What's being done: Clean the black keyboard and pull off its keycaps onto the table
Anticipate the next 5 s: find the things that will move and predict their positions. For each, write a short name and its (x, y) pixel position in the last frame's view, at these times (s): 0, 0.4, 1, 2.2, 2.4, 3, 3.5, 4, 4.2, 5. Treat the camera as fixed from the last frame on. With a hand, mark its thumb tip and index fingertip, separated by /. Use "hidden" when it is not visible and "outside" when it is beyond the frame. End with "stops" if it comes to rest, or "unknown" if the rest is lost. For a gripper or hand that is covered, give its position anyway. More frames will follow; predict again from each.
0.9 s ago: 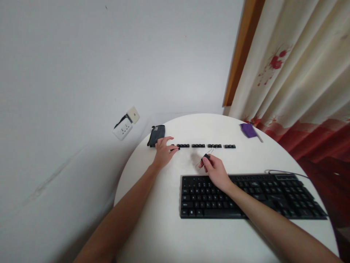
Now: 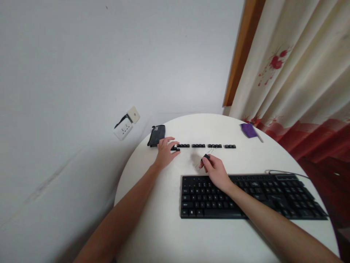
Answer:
black wire keycap puller: (207, 156) (206, 156) (206, 157) (202, 165) (201, 172) (201, 173) (206, 161) (208, 158) stops
black keycap: (197, 186) (197, 186) (197, 186) (197, 186) (197, 186) (197, 186) (199, 175) (199, 167) (199, 165) (199, 163)
left hand: (178, 151)/(179, 144) (178, 151)/(178, 142) (178, 151)/(178, 142) (188, 159)/(190, 160) (187, 158)/(189, 159) (188, 158)/(189, 159) (191, 161)/(193, 160) (201, 171)/(202, 164) (200, 168)/(201, 163) (199, 165)/(200, 162)
right hand: (203, 158)/(201, 166) (203, 158)/(202, 167) (203, 158)/(201, 167) (199, 168)/(203, 175) (199, 176)/(204, 181) (198, 177)/(204, 183) (201, 163)/(202, 171) (205, 159)/(204, 165) stops

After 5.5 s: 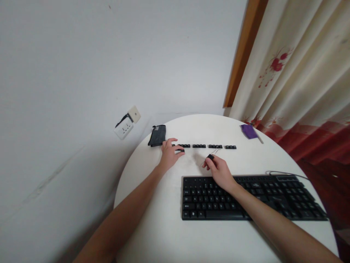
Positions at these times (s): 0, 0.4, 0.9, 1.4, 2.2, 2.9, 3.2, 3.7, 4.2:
black wire keycap puller: (211, 157) (210, 157) (211, 157) (210, 158) (210, 158) (209, 158) (209, 158) (209, 159) (206, 171)
left hand: (183, 153)/(183, 150) (183, 153)/(182, 146) (182, 151)/(180, 142) (182, 151)/(179, 142) (182, 152)/(180, 143) (181, 151)/(179, 142) (183, 154)/(184, 144) (197, 175)/(199, 177) (197, 180)/(196, 178)
right hand: (207, 158)/(204, 166) (206, 159)/(204, 167) (206, 159)/(205, 167) (206, 159)/(204, 167) (206, 159)/(204, 168) (205, 160)/(204, 168) (205, 160)/(204, 168) (205, 162)/(203, 165) (203, 173)/(205, 179)

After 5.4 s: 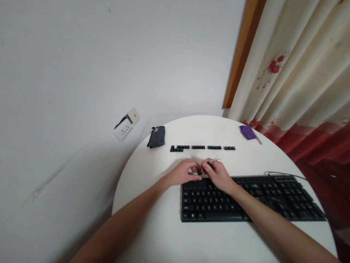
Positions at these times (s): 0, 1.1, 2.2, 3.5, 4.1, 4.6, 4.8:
black keycap: (200, 172) (199, 165) (185, 150) stops
left hand: (202, 179)/(200, 173) (199, 167)/(200, 163) (185, 153)/(183, 145) (183, 152)/(180, 143) (179, 152)/(176, 141) (174, 153)/(168, 141) (172, 153)/(166, 141)

